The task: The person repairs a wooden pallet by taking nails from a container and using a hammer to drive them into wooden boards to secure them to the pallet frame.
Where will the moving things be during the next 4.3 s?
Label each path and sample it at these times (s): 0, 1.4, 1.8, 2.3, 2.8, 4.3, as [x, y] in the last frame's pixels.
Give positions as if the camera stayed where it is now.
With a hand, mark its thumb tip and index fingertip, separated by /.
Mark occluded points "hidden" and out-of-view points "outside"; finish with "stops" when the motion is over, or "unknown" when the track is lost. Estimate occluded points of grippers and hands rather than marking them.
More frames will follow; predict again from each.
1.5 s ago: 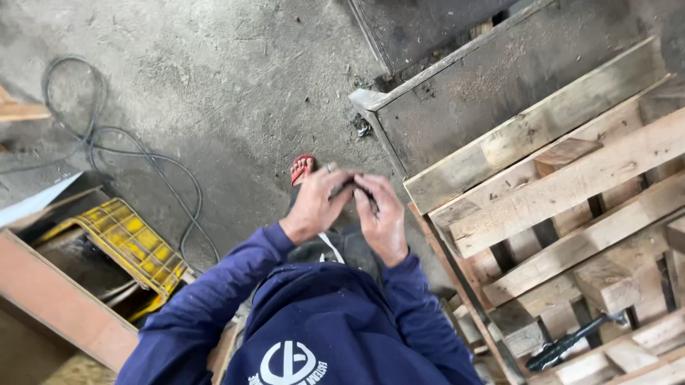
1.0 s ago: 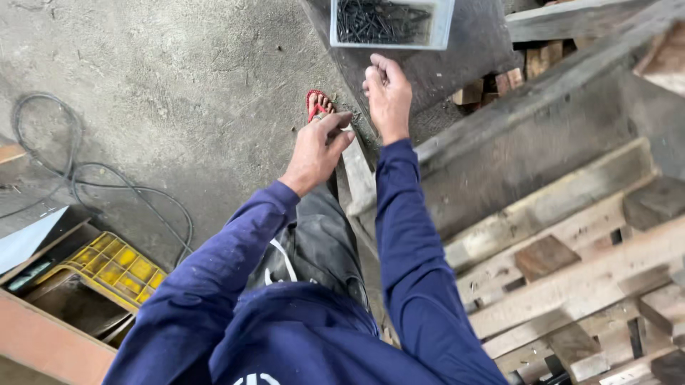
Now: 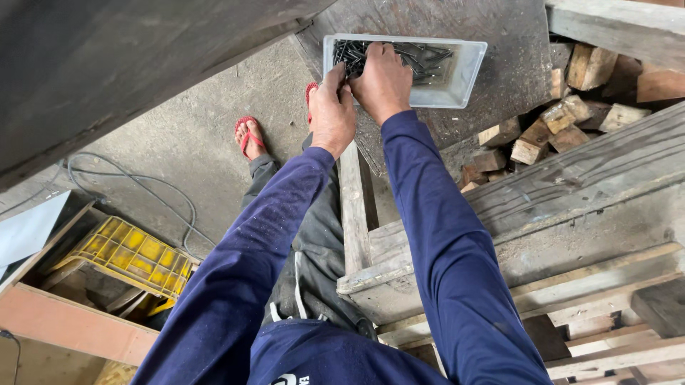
bunch of dark nails: hidden [379, 88] [369, 87] [368, 94] [363, 91] [350, 84]
left hand: [342, 87]/[340, 65] [377, 60]/[386, 68] [366, 65]/[375, 70] [369, 74]/[376, 77] [367, 65]/[372, 78] [342, 55]/[358, 69]
right hand: [351, 79]/[374, 54] [382, 108]/[388, 81] [406, 88]/[426, 88] [406, 91]/[407, 94] [391, 95]/[391, 81] [348, 116]/[352, 102]

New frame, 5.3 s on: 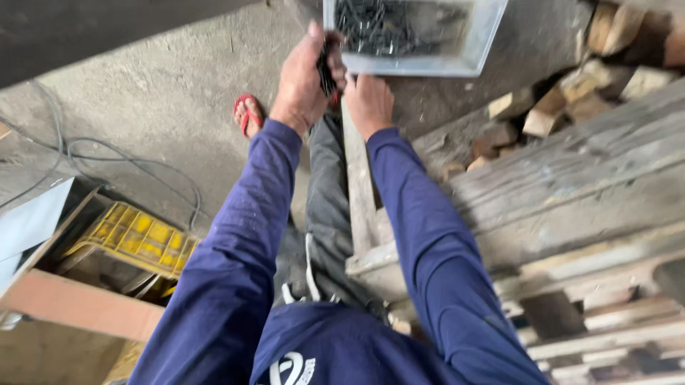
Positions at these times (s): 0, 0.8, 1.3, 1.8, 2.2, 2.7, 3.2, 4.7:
bunch of dark nails: [325, 66] [350, 13] [383, 26] [409, 52] [406, 170] [385, 312] [434, 342] hidden
wooden pallet: [599, 337] [599, 337] [599, 337] [599, 337] [599, 337] [599, 337] [599, 337] [528, 303]
left hand: [313, 25]/[339, 38] outside outside [446, 10]/[444, 37] [433, 154]/[427, 173] [411, 307]/[400, 314] [454, 339]/[449, 344] [537, 221]/[525, 214]
right hand: [349, 74]/[359, 72] [377, 64]/[387, 68] [392, 43]/[400, 39] [380, 79]/[389, 82] [375, 220]/[386, 217] [398, 347]/[404, 350] [443, 381]/[451, 384] [509, 321]/[537, 340]

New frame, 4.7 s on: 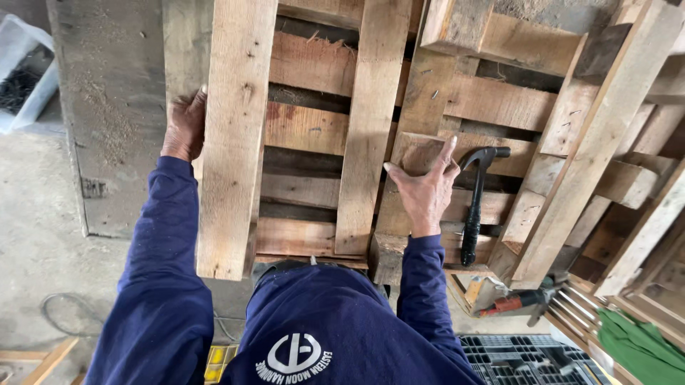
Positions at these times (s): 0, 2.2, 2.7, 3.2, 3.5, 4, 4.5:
wooden pallet: [412, 123] [435, 207] [426, 272] [430, 209] [424, 207] [391, 198] [365, 189]
left hand: [212, 89]/[220, 96] [377, 275]/[378, 285] [261, 268]/[270, 262] [284, 211]/[289, 205] [294, 199]/[300, 200] [215, 161]/[235, 150] [214, 183]/[223, 182]

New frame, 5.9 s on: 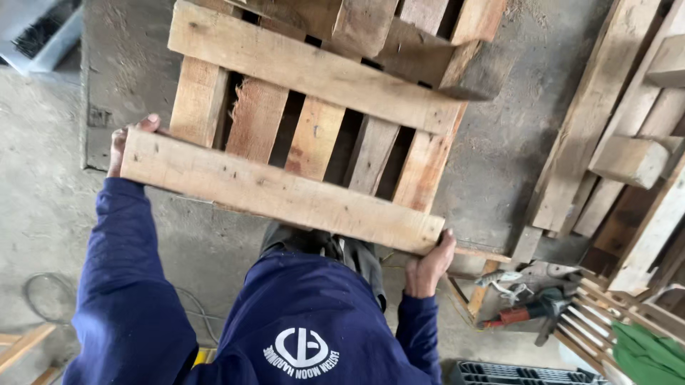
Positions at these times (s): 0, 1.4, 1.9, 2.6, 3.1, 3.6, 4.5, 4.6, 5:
bunch of dark nails: hidden hidden hidden [398, 178] [400, 87] outside [448, 175] [449, 227] [444, 249]
claw hammer with black grip: hidden hidden hidden hidden outside outside [490, 217] [478, 246] [462, 280]
wooden pallet: [326, 80] [317, 123] [315, 119] [307, 117] stops
left hand: [118, 116]/[149, 114] [420, 222]/[433, 175] [416, 213]/[427, 170] [407, 160]/[412, 166] [404, 61]/[414, 61] outside [457, 147]/[463, 153] [460, 184]/[464, 196] [449, 221]/[451, 237]
right hand: [450, 229]/[438, 222] [440, 222]/[451, 213] [440, 216]/[445, 205] [484, 176]/[489, 167] outside outside [455, 211]/[463, 211] [450, 239]/[457, 236] [441, 278]/[443, 278]

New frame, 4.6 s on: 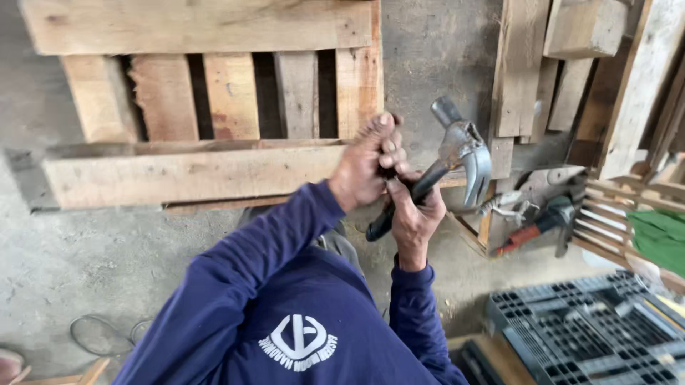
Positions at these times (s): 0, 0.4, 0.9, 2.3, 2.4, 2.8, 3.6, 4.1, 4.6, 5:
bunch of dark nails: [385, 166] [396, 194] hidden hidden [355, 122] [337, 95] [329, 102] [325, 105] [330, 121] [327, 125]
claw hammer with black grip: [430, 178] [430, 223] [430, 235] [381, 182] [397, 183] [383, 175] [377, 188] [381, 195] [402, 198] [440, 222]
single nail: hidden hidden [404, 227] [373, 118] [373, 121] [375, 117] [380, 108] [380, 108] hidden hidden
left hand: [380, 109]/[392, 123] [391, 159]/[398, 178] [391, 217]/[399, 218] [371, 122]/[376, 115] [366, 115]/[373, 105] [347, 93]/[346, 90] [345, 136]/[343, 76] [348, 115]/[348, 89] [344, 109]/[346, 103] [338, 110]/[343, 96]
right hand: [396, 179]/[403, 174] [406, 227]/[408, 226] [409, 236]/[408, 240] [374, 217]/[370, 217] [382, 222]/[377, 220] [374, 211]/[368, 214] [366, 219]/[354, 221] [367, 224]/[361, 228] [400, 230]/[394, 229] [370, 222]/[365, 226]

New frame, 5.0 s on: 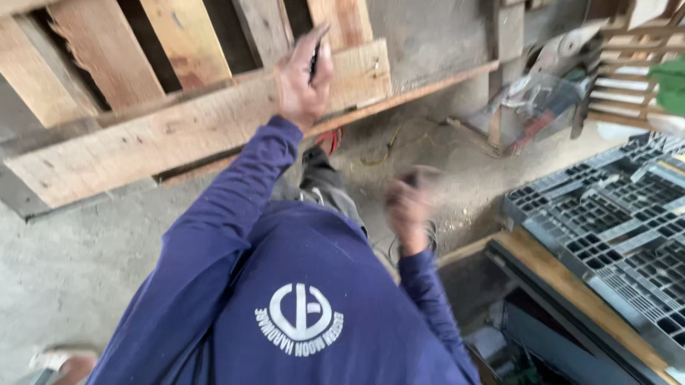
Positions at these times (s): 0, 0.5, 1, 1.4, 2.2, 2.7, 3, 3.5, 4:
bunch of dark nails: [315, 62] [303, 36] [315, 69] [317, 71] [333, 55] [343, 46] [346, 42] [345, 45] [295, 22]
claw hammer with black grip: [460, 150] [390, 123] [376, 128] [382, 128] [386, 114] [377, 118] [390, 117] [385, 117] [392, 124]
left hand: [324, 39]/[326, 18] [325, 28]/[323, 28] [322, 29]/[327, 45] [321, 25]/[333, 34] [331, 45]/[318, 13] [361, 46]/[341, 42] [361, 45]/[342, 38] [362, 48]/[341, 37] [310, 3]/outside
right hand: [383, 165]/[378, 170] [380, 158]/[379, 158] [369, 163]/[367, 171] [374, 166]/[370, 171] [372, 153]/[366, 160] [367, 157]/[365, 162] [372, 161]/[372, 166] [377, 161]/[375, 163] [395, 165]/[392, 165]

